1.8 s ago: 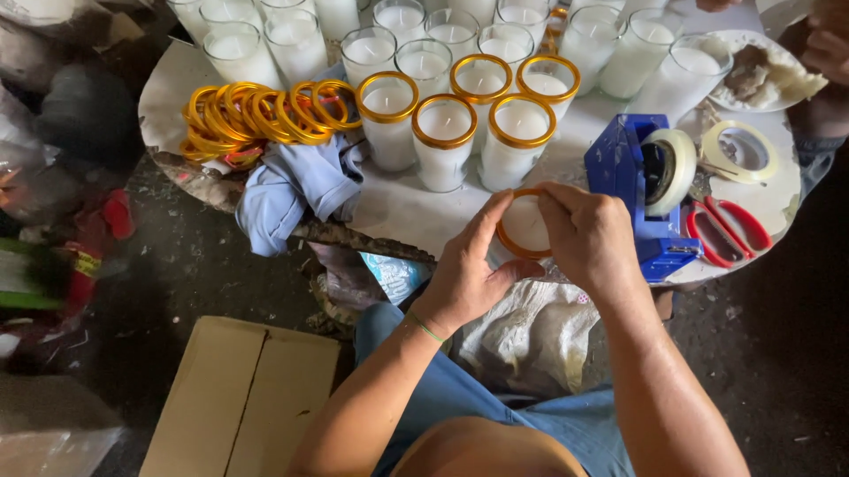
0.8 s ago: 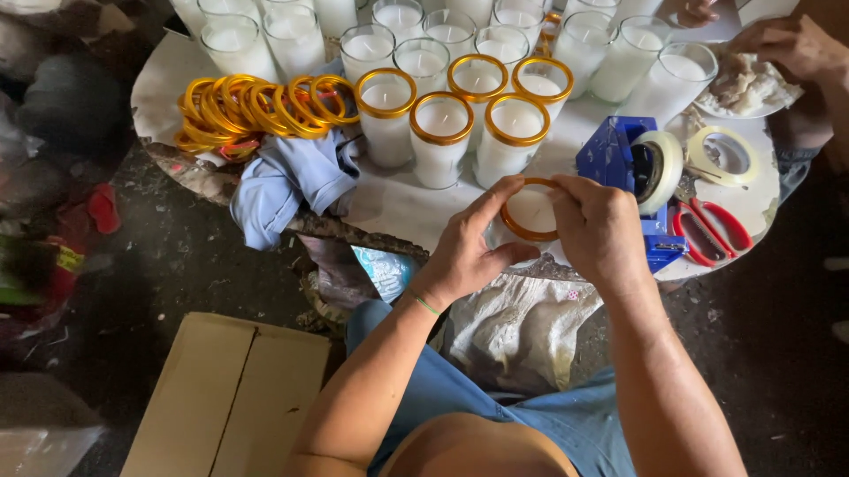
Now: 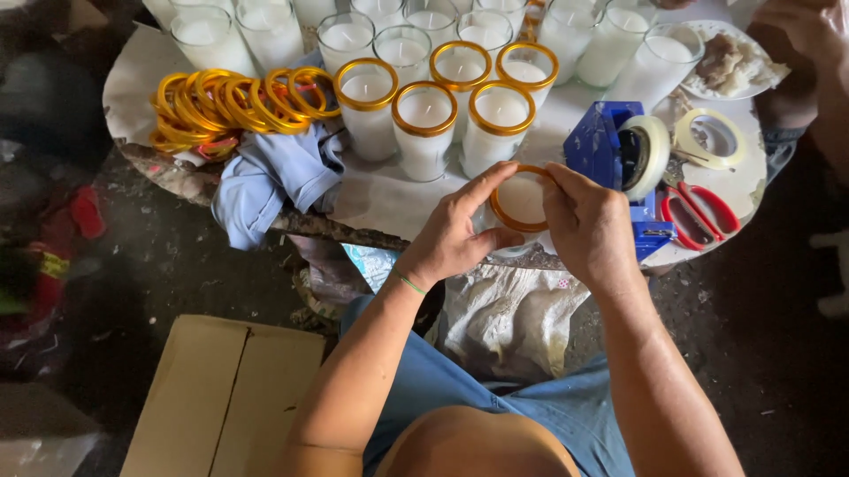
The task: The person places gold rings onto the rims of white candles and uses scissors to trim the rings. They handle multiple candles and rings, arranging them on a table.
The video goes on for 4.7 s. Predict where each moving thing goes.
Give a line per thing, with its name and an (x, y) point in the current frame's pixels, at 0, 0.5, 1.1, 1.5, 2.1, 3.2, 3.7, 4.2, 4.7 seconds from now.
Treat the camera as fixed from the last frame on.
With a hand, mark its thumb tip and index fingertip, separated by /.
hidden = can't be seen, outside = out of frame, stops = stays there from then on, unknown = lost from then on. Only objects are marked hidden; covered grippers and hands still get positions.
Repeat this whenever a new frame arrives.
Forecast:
gold ring: (524, 199) (518, 191) (526, 193) (528, 190) (532, 188) stops
left hand: (527, 239)/(514, 160) (543, 235)/(501, 150) (543, 242)/(518, 150) (542, 249)/(512, 145) (546, 238)/(524, 146) (546, 240)/(533, 153) (551, 238)/(539, 164) (549, 228)/(535, 156) (549, 227)/(537, 152)
right hand: (541, 182)/(539, 162) (538, 216)/(554, 172) (538, 228)/(565, 187) (546, 223)/(566, 177) (546, 221)/(575, 177) (546, 221)/(566, 185) (552, 219)/(561, 200) (557, 212)/(570, 170) (556, 213)/(571, 172)

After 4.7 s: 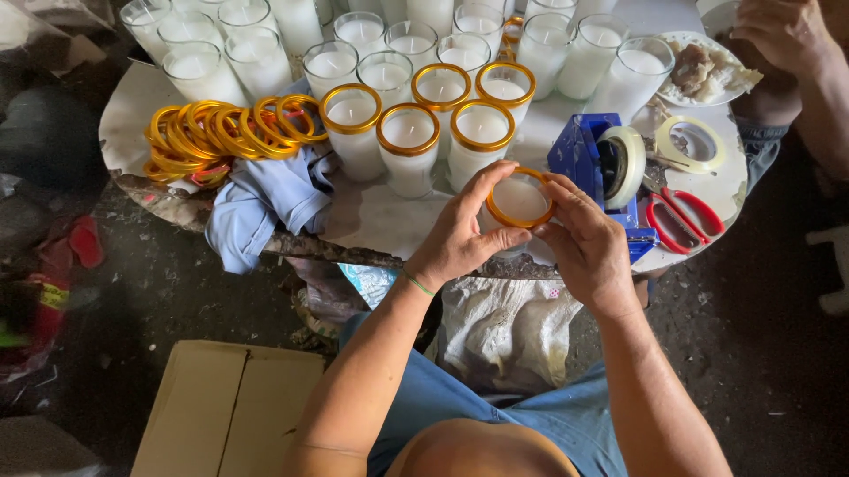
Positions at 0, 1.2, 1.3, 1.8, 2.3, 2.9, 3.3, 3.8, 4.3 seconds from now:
left hand: (532, 237)/(516, 166) (541, 234)/(517, 157) (540, 235)/(516, 159) (538, 234)/(514, 158) (537, 244)/(507, 150) (632, 256)/(654, 269) (635, 260)/(647, 272) (632, 266)/(638, 284) (623, 310)/(617, 321)
right hand: (538, 224)/(551, 184) (547, 221)/(560, 187) (545, 218)/(557, 188) (546, 216)/(558, 191) (593, 217)/(615, 188) (731, 386)/(787, 388) (629, 427)/(647, 413) (639, 361)/(641, 342) (627, 260)/(631, 239)

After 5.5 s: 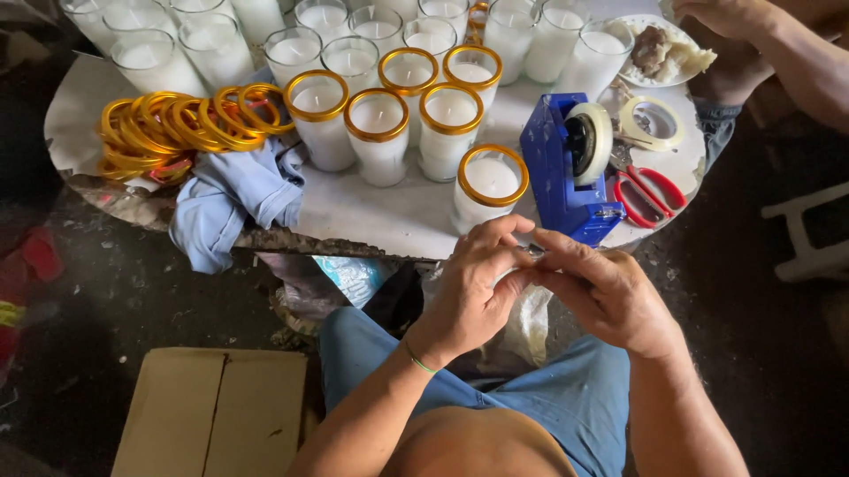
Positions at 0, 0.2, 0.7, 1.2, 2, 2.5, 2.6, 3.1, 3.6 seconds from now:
piece of clear tape: (528, 249) (523, 253) hidden hidden hidden (529, 264) (532, 265) (525, 262) (533, 269)
left hand: (541, 271)/(537, 270) (517, 253)/(518, 264) (463, 247)/(471, 257) (513, 285)/(534, 262) (556, 338)/(574, 340) (514, 260)/(526, 255) (527, 264)/(537, 258) (509, 267)/(518, 253) (511, 282)/(520, 253)
right hand: (543, 272)/(531, 226) (542, 270)/(533, 228) (585, 267)/(581, 227) (604, 283)/(606, 235) (579, 287)/(568, 260) (540, 294)/(546, 254) (520, 287)/(531, 253) (535, 279)/(549, 255) (547, 284)/(554, 270)

